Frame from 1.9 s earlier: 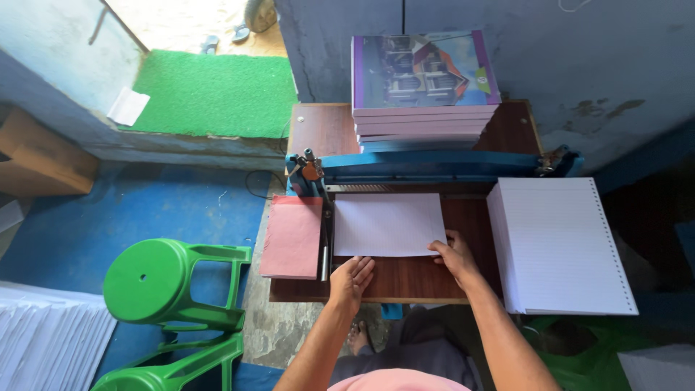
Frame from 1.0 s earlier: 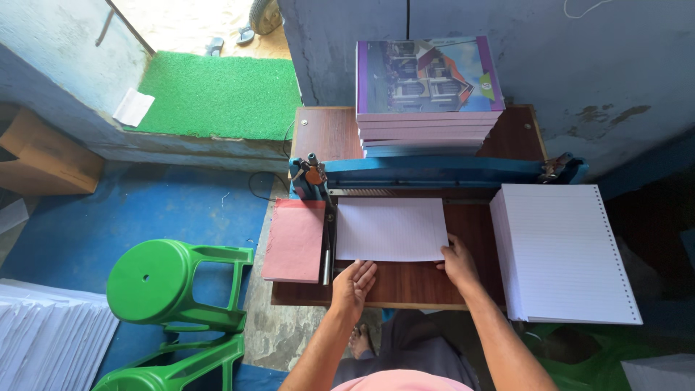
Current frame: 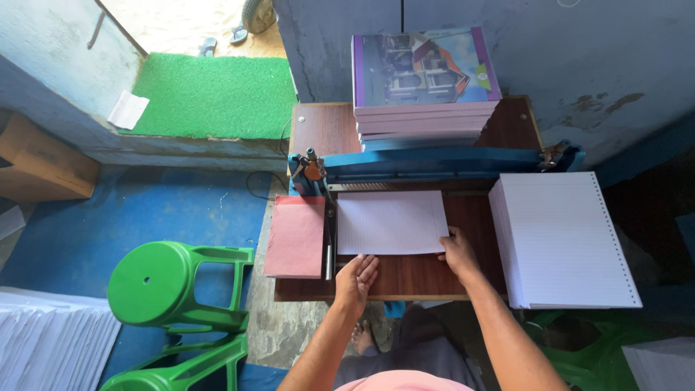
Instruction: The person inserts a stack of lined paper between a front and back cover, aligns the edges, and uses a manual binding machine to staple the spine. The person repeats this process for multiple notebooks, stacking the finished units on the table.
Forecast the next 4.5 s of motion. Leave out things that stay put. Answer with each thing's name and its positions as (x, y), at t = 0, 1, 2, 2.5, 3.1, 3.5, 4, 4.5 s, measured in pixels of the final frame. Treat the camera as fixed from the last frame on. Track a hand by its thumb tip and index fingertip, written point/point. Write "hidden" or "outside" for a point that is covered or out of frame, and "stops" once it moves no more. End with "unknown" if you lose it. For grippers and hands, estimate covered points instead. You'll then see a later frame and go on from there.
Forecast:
lined paper bundle with printed back cover: (391, 223) (394, 223) (442, 196) (472, 197) (571, 231) stops
left hand: (359, 257)/(366, 254) (401, 274)/(401, 255) (407, 204)/(419, 188) (433, 197)/(433, 196) (541, 227)/(524, 230) (538, 227)/(524, 226) (537, 227)/(521, 221) (539, 227)/(517, 221)
right hand: (439, 232)/(442, 225) (446, 239)/(442, 237) (455, 212)/(455, 198) (519, 201)/(516, 191) (616, 235)/(624, 221) stops

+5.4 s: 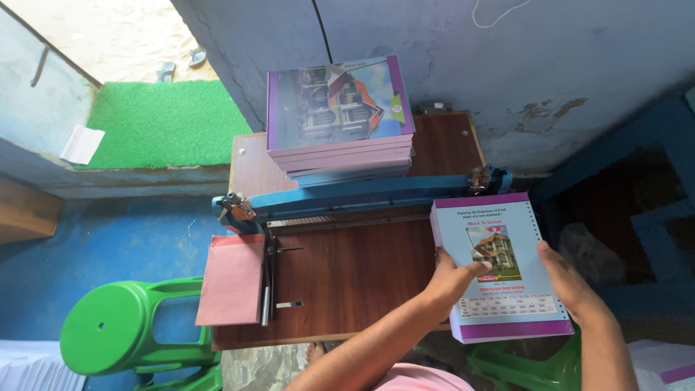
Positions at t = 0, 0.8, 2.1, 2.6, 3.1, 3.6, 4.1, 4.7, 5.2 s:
lined paper bundle with printed back cover: (497, 263) (408, 280) stops
paper bundle with glossy house front cover: (338, 103) (338, 103) (335, 102) (333, 101) (333, 109) (332, 135) (336, 203) (342, 254) (343, 253)
left hand: (485, 266)/(460, 248) (295, 170)/(286, 157) (267, 151)/(260, 139) (273, 156)/(259, 132) (274, 141)/(277, 133) (259, 170)/(257, 164) (226, 203)/(212, 202) (277, 258)/(273, 252) (268, 258)/(266, 245)
right hand: (541, 246)/(537, 249) (349, 153)/(346, 131) (339, 140)/(339, 135) (337, 135)/(340, 134) (330, 145)/(329, 139) (381, 163)/(376, 156) (393, 204)/(392, 194) (384, 254)/(380, 244) (392, 252)/(380, 246)

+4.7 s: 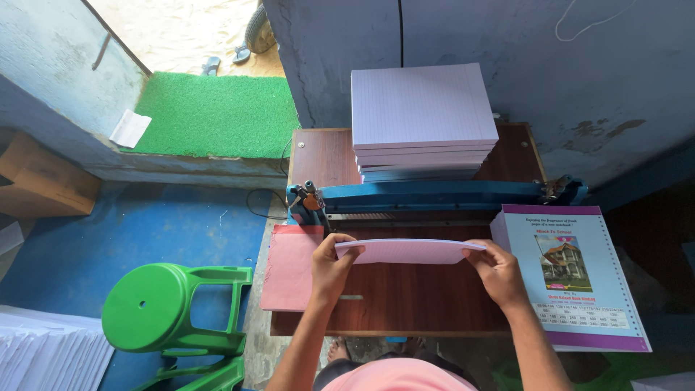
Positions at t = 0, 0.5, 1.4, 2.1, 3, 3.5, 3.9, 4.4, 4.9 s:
paper bundle with glossy house front cover: (410, 251) (410, 249) (409, 246) (408, 246) (409, 252) (408, 261) (401, 265) (398, 254) (392, 253)
left hand: (361, 247)/(356, 241) (351, 246)/(350, 234) (349, 245)/(352, 242) (348, 247)/(352, 238) (344, 251)/(351, 245) (347, 267)/(356, 259) (342, 288)/(356, 277) (341, 279)/(357, 263) (375, 300)/(377, 296)
right hand: (466, 253)/(462, 243) (471, 252)/(459, 245) (479, 247)/(475, 243) (473, 247)/(469, 239) (484, 248)/(474, 249) (474, 272)/(470, 269) (462, 283)/(465, 274) (451, 266)/(449, 264) (446, 266)/(442, 262)

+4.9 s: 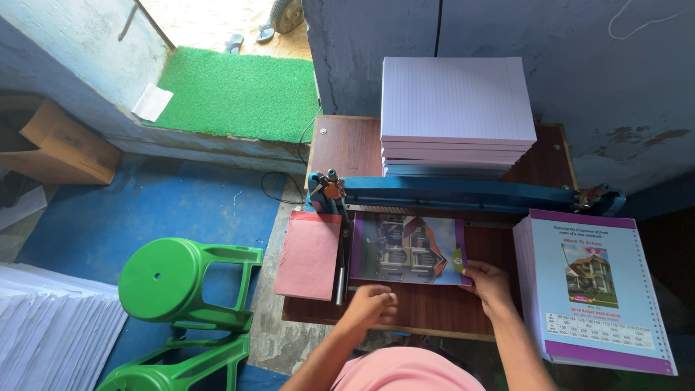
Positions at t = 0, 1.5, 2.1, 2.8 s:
left hand: (390, 295)/(392, 291) (387, 275)/(385, 274) (393, 275)/(388, 274) (397, 276)/(391, 275)
right hand: (465, 266)/(461, 262) (446, 277)/(452, 243) (453, 293)/(453, 256) (451, 293)/(458, 247)

